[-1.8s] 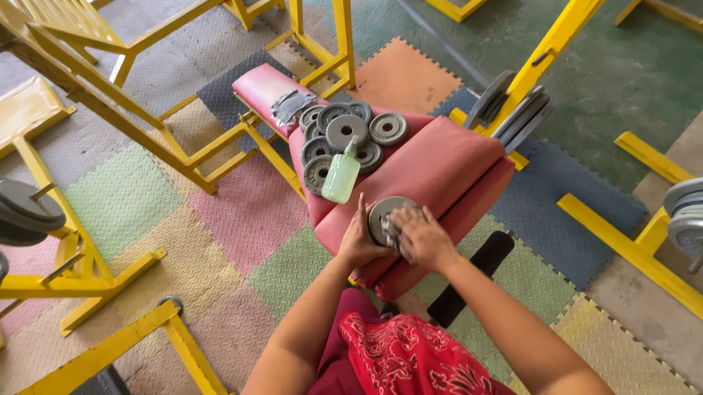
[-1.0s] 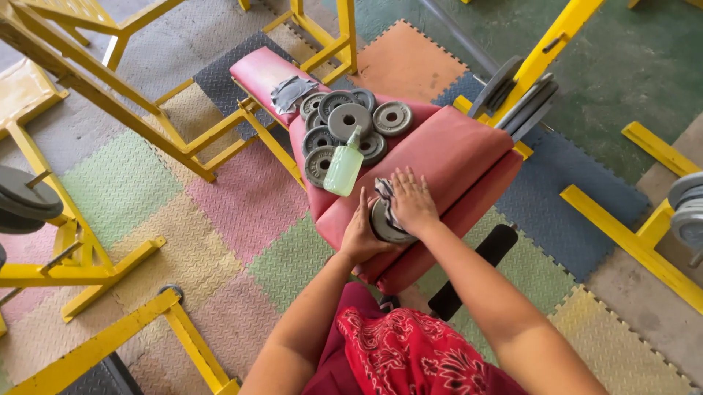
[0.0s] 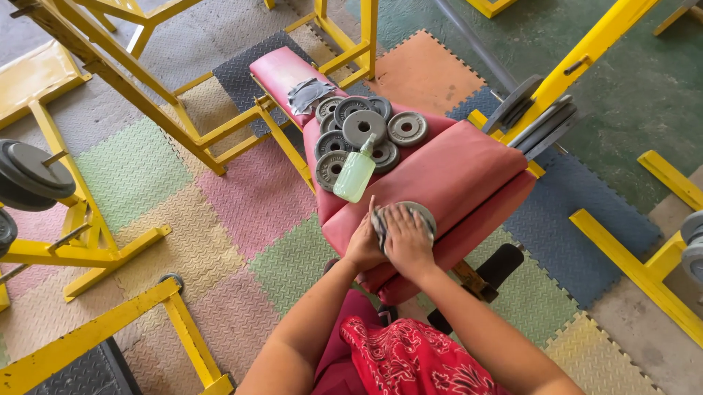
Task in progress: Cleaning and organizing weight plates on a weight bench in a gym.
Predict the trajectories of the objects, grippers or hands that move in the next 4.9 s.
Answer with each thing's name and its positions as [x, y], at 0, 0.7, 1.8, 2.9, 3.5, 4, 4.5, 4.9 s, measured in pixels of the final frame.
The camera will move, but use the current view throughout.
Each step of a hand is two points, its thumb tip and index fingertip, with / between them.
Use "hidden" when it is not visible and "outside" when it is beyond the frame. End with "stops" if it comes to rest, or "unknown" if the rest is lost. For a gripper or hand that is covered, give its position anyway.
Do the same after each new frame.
small grey weight plate: [409, 225] [410, 222] [404, 230] [386, 222] [379, 236] [388, 224] stops
striped cleaning cloth: [381, 223] [380, 217] [422, 257] [446, 234] [370, 216] [380, 239] [371, 219] [393, 223]
left hand: [398, 251]/[369, 197] [397, 248]/[366, 192] [400, 263]/[379, 202] [370, 209]/[377, 217] [354, 215]/[368, 239] [353, 211]/[374, 235] [349, 212]/[376, 235] [350, 210]/[378, 226]
right hand: [390, 236]/[391, 210] [385, 230]/[385, 203] [430, 260]/[419, 238] [465, 229]/[455, 224] [367, 210]/[374, 187] [388, 245]/[381, 222] [372, 219]/[374, 200] [399, 221]/[392, 203]

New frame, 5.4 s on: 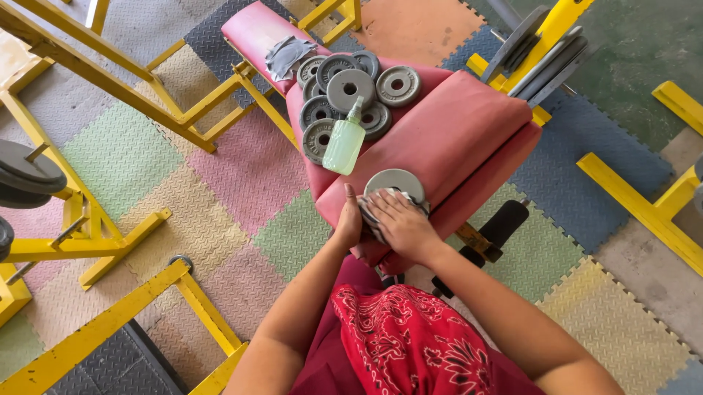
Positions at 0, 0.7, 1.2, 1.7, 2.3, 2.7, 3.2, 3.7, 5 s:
small grey weight plate: [394, 193] [386, 201] [389, 194] [388, 197] [392, 196] [392, 199] [379, 212] [397, 308] outside
striped cleaning cloth: [377, 212] [388, 169] [388, 203] [386, 206] [413, 138] [416, 152] stops
left hand: [346, 187]/[376, 195] [348, 185]/[380, 197] [348, 185]/[380, 199] [351, 186]/[381, 201] [377, 193]/[380, 201] [378, 197]/[381, 206] [365, 211]/[369, 212] [386, 307]/[384, 292] outside
right hand: [380, 221]/[372, 197] [393, 165]/[396, 138] [397, 213]/[389, 198] [383, 192]/[394, 194] [421, 133]/[425, 123] [414, 199]/[430, 190] [396, 219]/[412, 210] [437, 334]/[422, 299] outside

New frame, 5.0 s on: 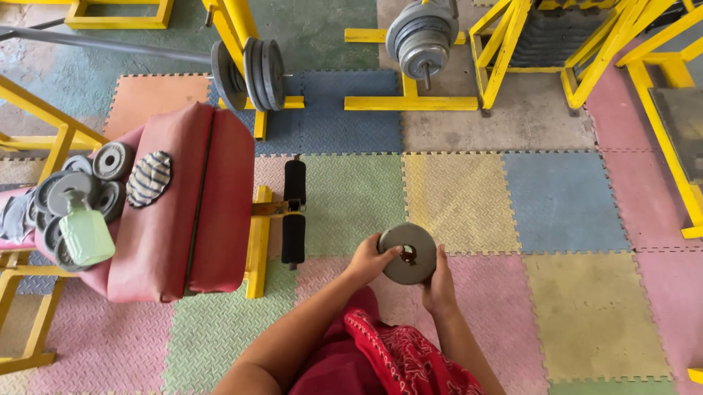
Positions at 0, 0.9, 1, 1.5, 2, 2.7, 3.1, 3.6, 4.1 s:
small grey weight plate: [408, 253] [416, 105] [406, 93] [371, 43] [364, 6] outside outside outside outside
left hand: [400, 248]/[391, 239] [410, 100]/[398, 99] [400, 88]/[389, 90] [368, 40]/[356, 50] [362, 1]/[350, 8] outside outside outside outside
right hand: [443, 248]/[422, 244] [443, 98]/[428, 104] [431, 84]/[416, 92] [381, 27]/[370, 44] outside/[357, 10] outside outside outside outside

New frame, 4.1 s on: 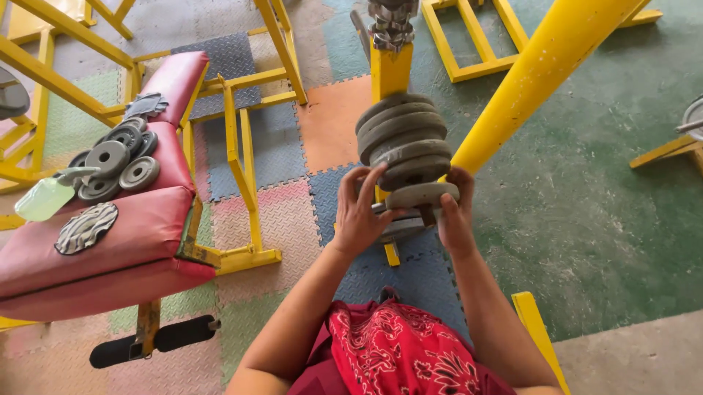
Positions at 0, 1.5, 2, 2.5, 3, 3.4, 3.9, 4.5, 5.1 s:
small grey weight plate: [423, 196] [366, 175] hidden hidden hidden hidden hidden hidden hidden
left hand: [401, 212]/[380, 165] [259, 268]/[203, 234] [122, 342]/[38, 332] [10, 372]/outside outside outside outside outside outside
right hand: [451, 194]/[453, 169] [248, 259]/[243, 222] [124, 335]/[108, 300] outside outside outside outside outside outside

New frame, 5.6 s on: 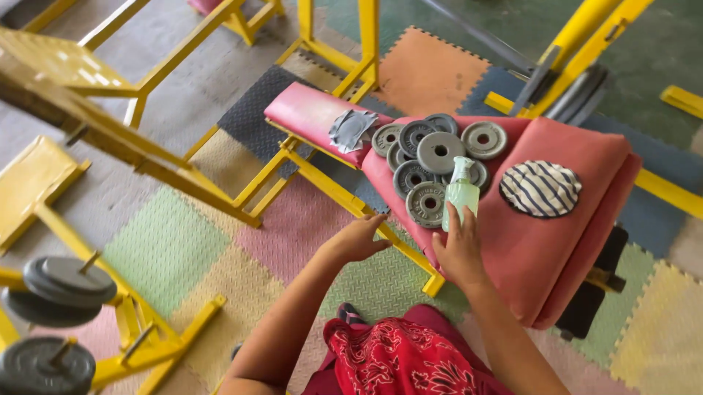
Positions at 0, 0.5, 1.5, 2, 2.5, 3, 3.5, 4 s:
green spray bottle: [461, 200] [461, 200] [442, 216] [421, 213] [416, 217] [415, 220] [413, 214] [438, 252]
smooth grey weight plate: [440, 153] [440, 153] [419, 164] [403, 163] [399, 164] [400, 167] [398, 172] [423, 184]
left hand: [389, 245]/[384, 214] [411, 221]/[409, 198] [404, 171]/[398, 153] [395, 163]/[390, 144] [398, 162]/[392, 147] [402, 167]/[394, 148] [402, 149]/[390, 157] [426, 153]/[422, 173]
right hand: [435, 235]/[451, 203] [467, 209]/[485, 191] [440, 185]/[447, 169] [413, 186]/[427, 174] [410, 188]/[424, 177] [410, 190]/[426, 179] [409, 185]/[423, 170] [441, 229]/[458, 206]

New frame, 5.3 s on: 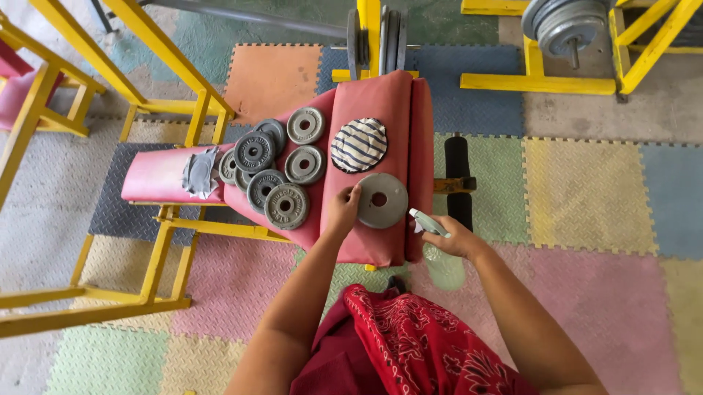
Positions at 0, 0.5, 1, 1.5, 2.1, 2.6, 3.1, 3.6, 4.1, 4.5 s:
striped cleaning cloth: [359, 145] [359, 145] [359, 145] [359, 145] [359, 145] [359, 145] [359, 145] [359, 145] [377, 139] [395, 165]
green spray bottle: [442, 258] [405, 278] [410, 243] [494, 191] [351, 138] [282, 127] [294, 134] [301, 140] [308, 142] [308, 142]
smooth grey weight plate: [379, 201] [372, 201] [379, 201] [390, 196] [396, 195] [389, 197] [385, 199] [393, 189] [394, 190] [384, 195]
left hand: [358, 185]/[356, 189] [339, 210]/[345, 199] [350, 209]/[350, 199] [364, 206]/[361, 197] [372, 204]/[368, 196] [373, 195]/[369, 187] [372, 194]/[367, 186] [370, 197]/[365, 188] [370, 199]/[364, 191] [360, 202]/[355, 193]
right hand: [423, 237]/[415, 229] [391, 246]/[391, 238] [401, 237]/[402, 233] [449, 174]/[435, 165] [318, 121]/[325, 122] [300, 106]/[310, 102] [332, 120]/[323, 128] [340, 139]/[337, 146] [389, 153]/[385, 142] [411, 185]/[413, 168]

